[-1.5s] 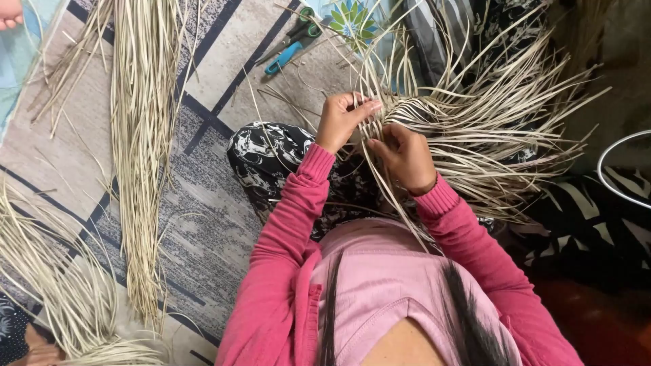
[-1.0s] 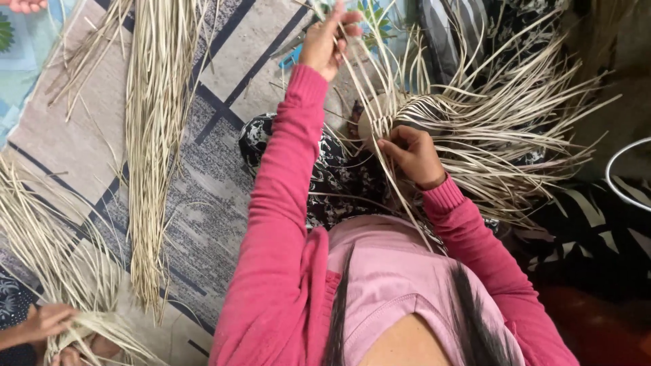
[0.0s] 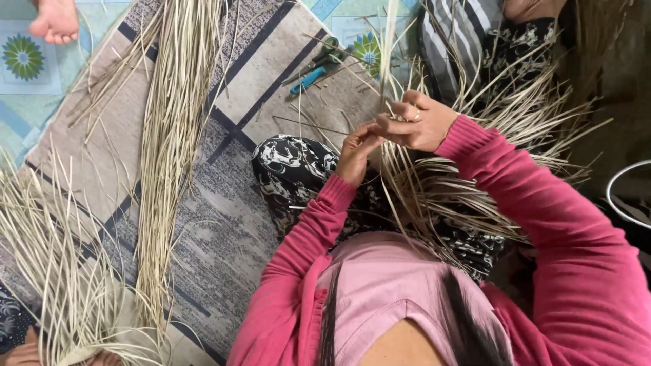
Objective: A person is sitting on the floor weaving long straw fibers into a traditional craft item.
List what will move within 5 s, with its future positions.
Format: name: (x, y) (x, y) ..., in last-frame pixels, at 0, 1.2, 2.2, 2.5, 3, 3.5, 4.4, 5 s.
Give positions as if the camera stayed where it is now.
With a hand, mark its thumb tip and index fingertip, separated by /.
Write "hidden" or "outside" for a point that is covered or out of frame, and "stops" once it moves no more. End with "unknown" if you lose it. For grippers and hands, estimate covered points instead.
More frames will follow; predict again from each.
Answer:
partly woven straw craft with long loose fibers: (448, 153) (481, 194) (481, 194) (468, 162) (462, 149) (456, 147) (457, 160) (466, 155)
left hand: (390, 136)/(390, 129) (346, 217)/(348, 216) (378, 163)/(373, 168) (355, 139)/(356, 139) (385, 137)/(383, 142) (375, 143)/(376, 140) (296, 188)/(301, 180) (345, 172)/(339, 164)
right hand: (383, 126)/(382, 125) (352, 228)/(350, 219) (393, 169)/(384, 142) (400, 142)/(401, 141) (398, 139)/(402, 133) stops

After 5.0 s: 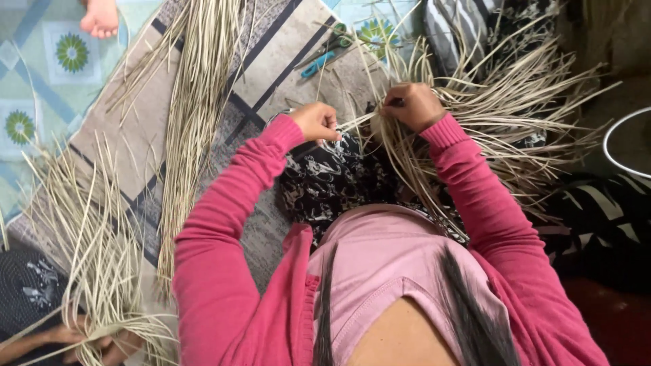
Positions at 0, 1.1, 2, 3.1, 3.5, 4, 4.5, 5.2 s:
partly woven straw craft with long loose fibers: (453, 117) (454, 115) (452, 117) (453, 125) (439, 130) stops
short straw piece: hidden hidden hidden hidden (331, 152) (331, 152) (276, 142) (137, 108)
left hand: (338, 139)/(332, 133) (378, 100)/(374, 99) (378, 102)/(373, 100) (371, 110)/(372, 104) (297, 103)/(308, 101) (315, 135)/(324, 136) (347, 120)/(335, 124) (179, 82)/(186, 33)
right hand: (387, 109)/(388, 103) (385, 105)/(387, 100) (405, 139)/(407, 100) (394, 116)/(404, 123) (560, 119)/(564, 114) (578, 146)/(583, 141) (561, 149)/(565, 143) (560, 153)/(560, 146)

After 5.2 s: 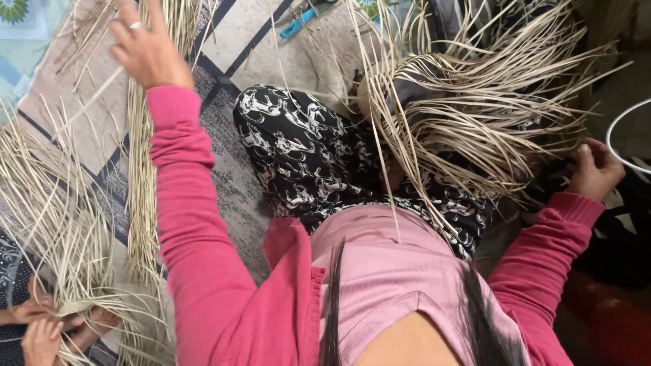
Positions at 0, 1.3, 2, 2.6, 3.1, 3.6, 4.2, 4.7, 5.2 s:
single long straw strand: hidden hidden hidden hidden outside (240, 30) (422, 84) (418, 37) outside
left hand: (147, 54)/outside (379, 191)/(389, 175) (442, 115)/(466, 98) (574, 74)/(586, 45) (490, 122)/(499, 129) (226, 30)/(233, 11) (409, 83)/(411, 82) (222, 54)/(228, 51) (265, 40)/(268, 27)
right hand: (584, 149)/(585, 141) (630, 118)/(640, 114) outside outside outside outside (440, 93)/(431, 88) (638, 30)/(629, 39) outside

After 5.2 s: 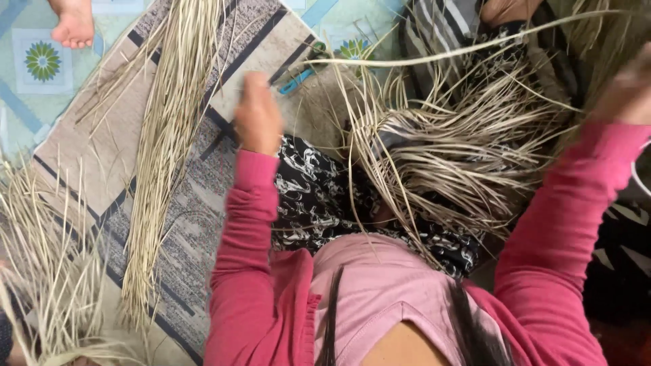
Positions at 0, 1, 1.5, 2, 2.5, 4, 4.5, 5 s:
single long straw strand: (448, 54) (369, 125) (366, 128) (326, 136) (312, 145) (319, 144) (358, 133) (347, 176)
left hand: (264, 87)/(266, 78) (340, 133)/(344, 136) (362, 140)/(356, 144) (311, 144)/(314, 149) (277, 164)/(282, 166) (261, 176)/(265, 174) (339, 137)/(342, 130) (357, 135)/(356, 138)
right hand: (650, 51)/(650, 61) (417, 95)/(405, 88) (378, 123)/(380, 121) (377, 124)/(380, 117) (383, 117)/(386, 114) (383, 119)/(383, 116) (380, 127)/(382, 122) (378, 127)/(382, 122)

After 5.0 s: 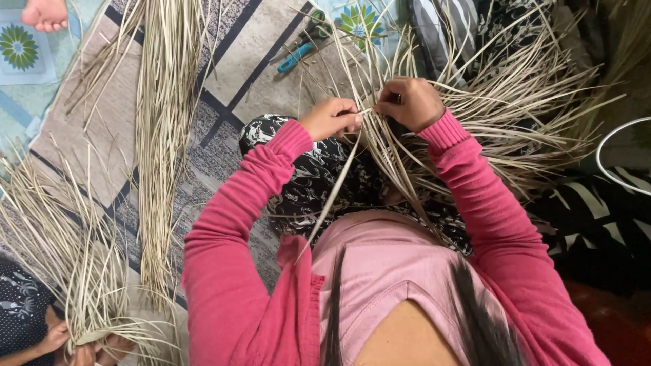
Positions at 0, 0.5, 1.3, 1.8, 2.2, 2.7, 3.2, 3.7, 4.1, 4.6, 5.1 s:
partly woven straw craft with long loose fibers: (442, 117) (441, 121) (444, 133) (442, 129) (437, 127) (434, 124) (432, 125) (441, 125) (446, 125) (446, 126) (441, 128)
single long straw strand: (348, 163) (365, 197) hidden hidden hidden hidden hidden hidden hidden hidden hidden
left hand: (357, 119)/(356, 122) (364, 112)/(361, 112) (370, 125)/(366, 123) (370, 125)/(369, 124) (370, 122)/(368, 122) (372, 121)/(370, 121) (370, 124)/(370, 123) (372, 123)/(375, 120) (371, 122)/(375, 120) (380, 122)/(378, 119) (375, 120)/(373, 121)
right hand: (381, 107)/(384, 101) (364, 145)/(353, 142) (418, 132)/(420, 121) (387, 115)/(395, 112) (385, 125)/(402, 123) (382, 130)/(381, 122) (375, 126)/(374, 121) (373, 119)/(375, 117) (379, 125)/(378, 123) (375, 101)/(381, 101) (378, 139)/(386, 143)

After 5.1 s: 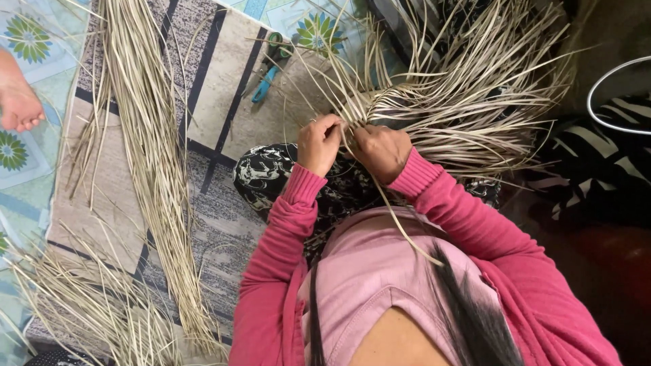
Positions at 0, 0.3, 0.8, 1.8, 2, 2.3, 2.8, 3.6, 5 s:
partly woven straw craft with long loose fibers: (417, 110) (414, 112) (419, 112) (423, 118) (431, 116) (435, 119) (446, 124) (441, 123) (379, 135)
left hand: (345, 126)/(344, 128) (340, 123)/(335, 120) (355, 117)/(347, 123) (364, 142)/(357, 128) (477, 221)/(488, 196) (473, 205)/(476, 200) (486, 210)/(485, 207) (472, 198)/(478, 193) (421, 225)/(440, 229)
right hand: (356, 143)/(365, 144) (376, 169)/(381, 169) (435, 206)/(430, 189) (482, 224)/(468, 217) (492, 224)/(497, 223) (523, 213)/(515, 205) (512, 211)/(513, 216) (480, 189)/(469, 193) (426, 218)/(427, 205)

